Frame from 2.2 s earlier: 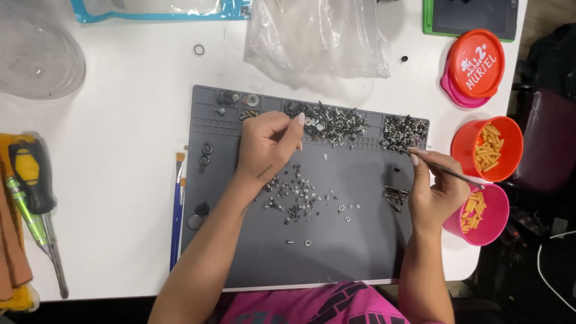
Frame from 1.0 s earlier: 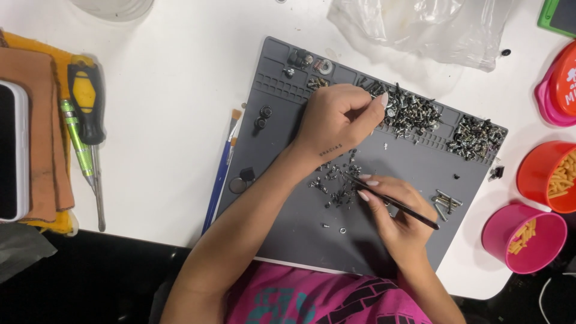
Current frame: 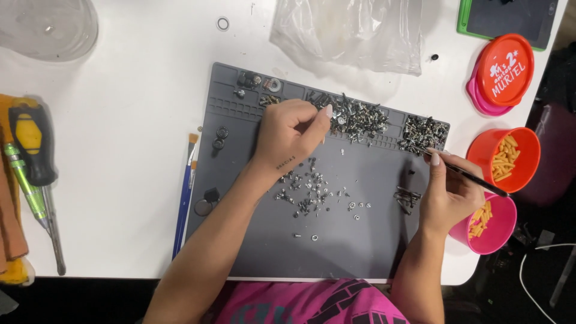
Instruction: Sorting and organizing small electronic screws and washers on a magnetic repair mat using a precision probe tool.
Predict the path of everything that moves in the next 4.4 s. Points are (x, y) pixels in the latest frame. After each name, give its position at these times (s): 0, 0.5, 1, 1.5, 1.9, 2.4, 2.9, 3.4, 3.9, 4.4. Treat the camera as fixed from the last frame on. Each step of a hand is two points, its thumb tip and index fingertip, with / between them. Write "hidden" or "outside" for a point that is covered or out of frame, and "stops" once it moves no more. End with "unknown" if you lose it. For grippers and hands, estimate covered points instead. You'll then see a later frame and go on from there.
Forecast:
black precision tweezers: (464, 173) (461, 171) (458, 176) (356, 214) (346, 211) (431, 181) (473, 167) (472, 165) (471, 166) (446, 162)
left hand: (328, 110)/(312, 147) (329, 108)/(313, 147) (328, 108)/(312, 145) (332, 107)/(317, 141) (331, 107)/(318, 142) (339, 111)/(322, 144) (338, 111)/(324, 145) (339, 111)/(324, 145) (339, 111)/(324, 145) (340, 106)/(330, 142)
right hand: (438, 152)/(443, 156) (434, 151)/(438, 155) (431, 155)/(438, 159) (322, 202)/(321, 203) (317, 198)/(313, 199) (398, 167)/(404, 168) (446, 150)/(452, 154) (446, 150)/(452, 154) (447, 152)/(448, 154) (419, 152)/(429, 153)

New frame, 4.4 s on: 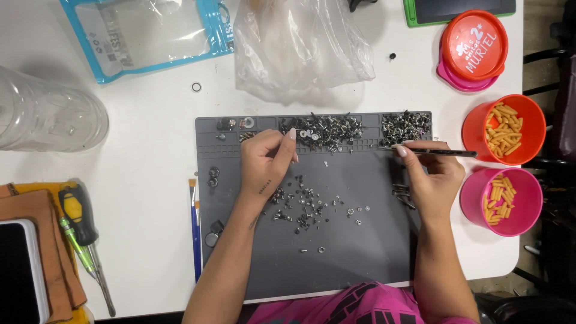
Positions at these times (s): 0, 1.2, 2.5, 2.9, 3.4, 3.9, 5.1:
black precision tweezers: (428, 151) (428, 152) (409, 163) (411, 160) (434, 155) (326, 225) (322, 227)
left hand: (295, 129)/(298, 161) (296, 128)/(297, 162) (295, 129)/(296, 162) (295, 131)/(296, 162) (288, 134)/(289, 167) (287, 134)/(277, 167) (289, 132)/(289, 162)
right hand: (399, 148)/(409, 147) (399, 146)/(406, 146) (381, 162)/(383, 162) (384, 156)/(384, 155) (406, 147)/(409, 146) (303, 232)/(302, 226) (298, 224)/(297, 223)

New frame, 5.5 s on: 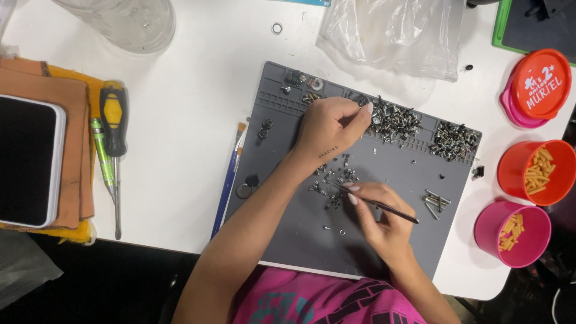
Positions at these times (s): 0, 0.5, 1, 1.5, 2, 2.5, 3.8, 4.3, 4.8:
black precision tweezers: (376, 203) (463, 188) (462, 187) (464, 185) (483, 184) (483, 185) (495, 188) (478, 190) (386, 203)
left hand: (372, 105)/(353, 136) (372, 107)/(354, 139) (366, 107)/(345, 140) (366, 107)/(340, 139) (367, 107)/(339, 139) (367, 108)/(337, 138) (366, 108)/(339, 138) (366, 108)/(339, 138) (368, 106)/(350, 138)
right hand: (350, 194)/(351, 193) (432, 166)/(435, 170) (440, 175)/(444, 174) (442, 174)/(442, 174) (464, 170)/(465, 169) (461, 170)/(462, 171) (475, 170)/(477, 169) (453, 175)/(455, 176) (353, 197)/(356, 192)

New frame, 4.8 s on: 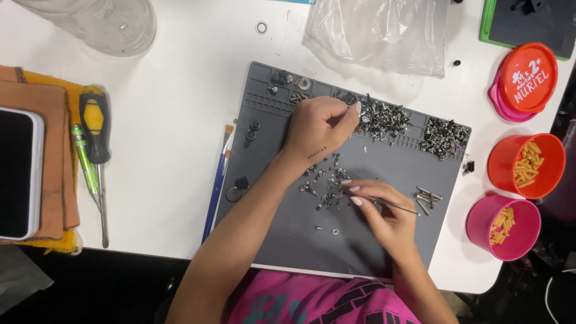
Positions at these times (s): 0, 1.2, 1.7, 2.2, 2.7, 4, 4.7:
black precision tweezers: (380, 202) (357, 194) (370, 197) (392, 198) (508, 163) (521, 174) (414, 203)
right hand: (347, 196)/(350, 191) (330, 190)/(329, 186) (345, 191)/(345, 188) (364, 186)/(365, 188) (492, 147)/(489, 147) (510, 157)/(507, 157) (381, 192)/(385, 192)

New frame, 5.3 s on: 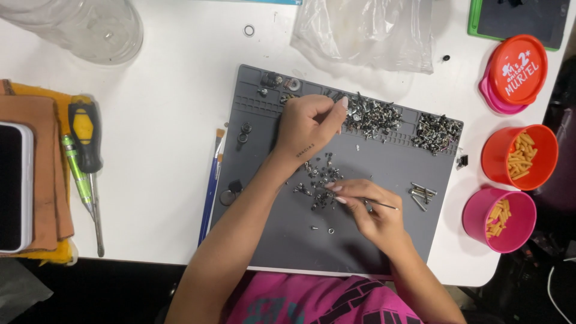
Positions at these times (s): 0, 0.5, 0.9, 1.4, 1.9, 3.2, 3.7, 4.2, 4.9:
black precision tweezers: (362, 198) (357, 194) (500, 175) (479, 173) (356, 186) (512, 176) (365, 195) (391, 187) (496, 171)
right hand: (334, 195)/(332, 192) (335, 190)/(332, 188) (482, 159)/(479, 158) (458, 156)/(457, 155) (330, 181)/(331, 178) (498, 158)/(495, 161) (336, 190)/(336, 186) (361, 182)/(363, 180) (484, 158)/(479, 159)

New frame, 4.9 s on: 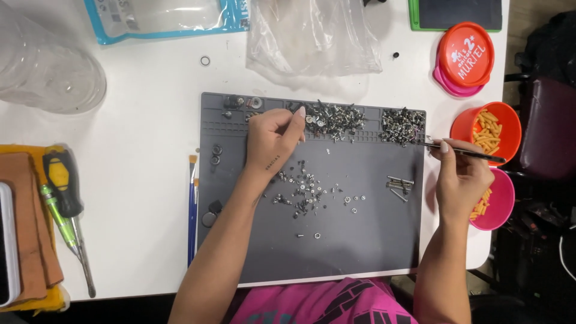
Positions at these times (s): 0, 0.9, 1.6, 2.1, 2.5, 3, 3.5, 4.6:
black precision tweezers: (461, 152) (329, 188) (462, 144) (386, 184) (336, 202) (333, 199) (334, 200) (337, 207)
right hand: (447, 142)/(444, 143) (304, 185)/(307, 181) (447, 135)/(447, 134) (359, 179)/(363, 178) (315, 200)/(310, 198) (314, 198)/(309, 198) (318, 199)/(313, 200) (316, 205)/(315, 204)

